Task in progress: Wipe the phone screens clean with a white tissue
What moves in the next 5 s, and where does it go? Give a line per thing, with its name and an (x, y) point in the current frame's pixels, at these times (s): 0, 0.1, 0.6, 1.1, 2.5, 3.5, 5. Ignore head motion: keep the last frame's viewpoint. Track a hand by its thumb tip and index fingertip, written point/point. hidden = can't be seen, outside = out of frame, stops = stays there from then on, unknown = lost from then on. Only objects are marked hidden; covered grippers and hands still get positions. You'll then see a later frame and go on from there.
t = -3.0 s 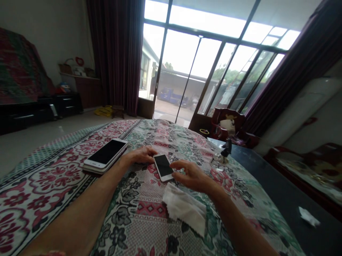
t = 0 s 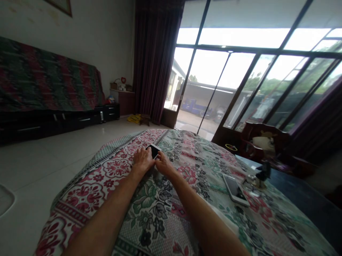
larger white smartphone: (153, 152) (154, 151) (191, 170) (195, 175) stops
white tissue: (224, 220) (224, 220) (224, 220) (224, 220) (224, 220) (224, 220) (197, 178)
left hand: (154, 157)/(150, 150) (156, 156)/(152, 149) (194, 176)/(184, 169) (199, 183)/(189, 167) (197, 188)/(188, 168) (193, 187)/(185, 169) (193, 192)/(183, 172)
right hand: (154, 162)/(155, 150) (156, 162)/(157, 150) (196, 176)/(193, 164) (201, 181)/(197, 171) (203, 185)/(196, 177) (203, 191)/(203, 192) (193, 183)/(188, 175)

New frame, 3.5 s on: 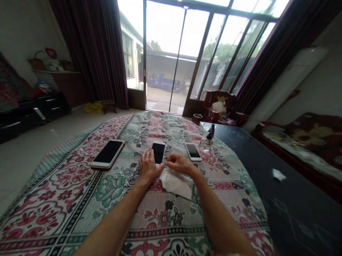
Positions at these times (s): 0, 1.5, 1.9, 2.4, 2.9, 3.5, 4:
white tissue: (176, 182) (156, 158) (154, 156) (155, 146) (152, 161) (154, 144) (152, 157)
left hand: (161, 162)/(152, 150) (161, 166)/(150, 153) (162, 167)/(151, 154) (165, 168)/(151, 153) (159, 169)/(151, 155) (162, 169)/(151, 154) (158, 168)/(151, 155)
right hand: (168, 163)/(168, 164) (160, 160)/(155, 155) (156, 157)/(153, 157) (156, 145)/(155, 146) (157, 164)/(151, 166) (157, 145)/(154, 145) (158, 160)/(152, 160)

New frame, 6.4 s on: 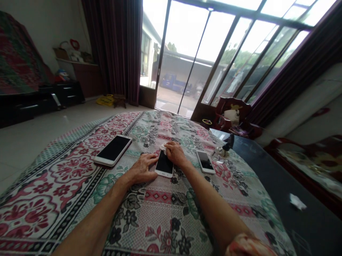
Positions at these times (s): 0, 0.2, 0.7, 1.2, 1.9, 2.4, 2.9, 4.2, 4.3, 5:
white tissue: (164, 149) (164, 152) (163, 170) (167, 148) (160, 174) (163, 150) (167, 152) (167, 167) (168, 163) (172, 151)
right hand: (167, 149)/(163, 148) (168, 155)/(163, 152) (169, 171)/(161, 168) (170, 149)/(166, 149) (164, 177)/(156, 173) (167, 152)/(161, 149) (171, 154)/(166, 149) (172, 170)/(166, 166) (173, 166)/(167, 163) (176, 153)/(173, 152)

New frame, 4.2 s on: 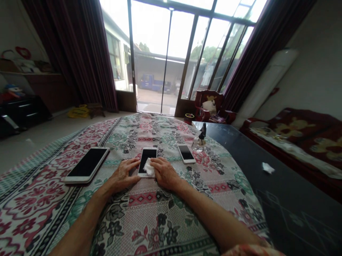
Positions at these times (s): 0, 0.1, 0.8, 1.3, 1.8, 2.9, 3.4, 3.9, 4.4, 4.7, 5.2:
white tissue: (149, 167) (150, 163) (153, 151) (153, 169) (145, 163) (137, 167) (142, 162) (141, 173) (141, 179) (145, 180) (153, 179)
left hand: (138, 176)/(141, 162) (138, 176)/(141, 162) (139, 176)/(142, 162) (138, 176)/(143, 162) (138, 177)/(143, 163) (138, 176)/(137, 155) (136, 177)/(141, 160) (131, 172)/(140, 161) (131, 170)/(142, 162) stops
right hand: (154, 169)/(148, 167) (155, 165)/(149, 163) (157, 152)/(155, 152) (158, 174)/(154, 170) (148, 165)/(146, 163) (142, 170)/(136, 167) (147, 164)/(141, 161) (146, 175)/(139, 172) (143, 181)/(137, 181) (148, 183)/(143, 183) (159, 178)/(150, 179)

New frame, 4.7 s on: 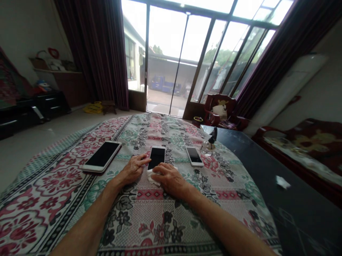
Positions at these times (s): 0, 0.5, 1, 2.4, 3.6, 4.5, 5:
white tissue: (153, 177) (161, 177) (154, 176) (150, 159) (166, 149) (159, 153) (156, 152)
left hand: (140, 165)/(150, 160) (141, 166)/(151, 160) (141, 165)/(151, 160) (143, 165)/(151, 165) (162, 171)/(149, 156) (166, 178)/(154, 166) (167, 178)/(154, 167)
right hand: (156, 181)/(151, 180) (167, 177)/(158, 177) (160, 176)/(153, 176) (155, 160)/(149, 159) (170, 150)/(165, 146) (163, 152)/(159, 149) (159, 150)/(156, 149)

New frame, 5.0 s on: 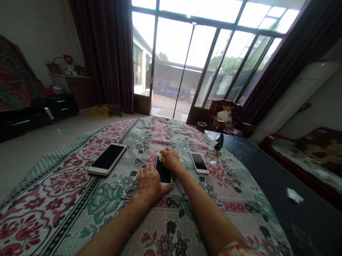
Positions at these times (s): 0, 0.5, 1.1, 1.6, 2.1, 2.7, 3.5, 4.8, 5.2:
white tissue: (160, 156) (169, 158) (170, 171) (164, 158) (162, 174) (160, 168) (154, 166) (169, 187) (176, 182)
left hand: (171, 185)/(158, 173) (171, 184)/(158, 173) (171, 184)/(158, 173) (155, 186)/(157, 175) (152, 186)/(156, 172) (151, 184)/(156, 174) (152, 184)/(153, 173) (143, 177)/(158, 172) (145, 176)/(157, 172)
right hand: (163, 155)/(160, 153) (171, 158)/(168, 157) (171, 174)/(168, 173) (166, 158)/(163, 158) (165, 179)/(158, 177) (163, 169)/(157, 168) (157, 173)/(151, 168) (176, 192)/(165, 192) (183, 189)/(174, 188)

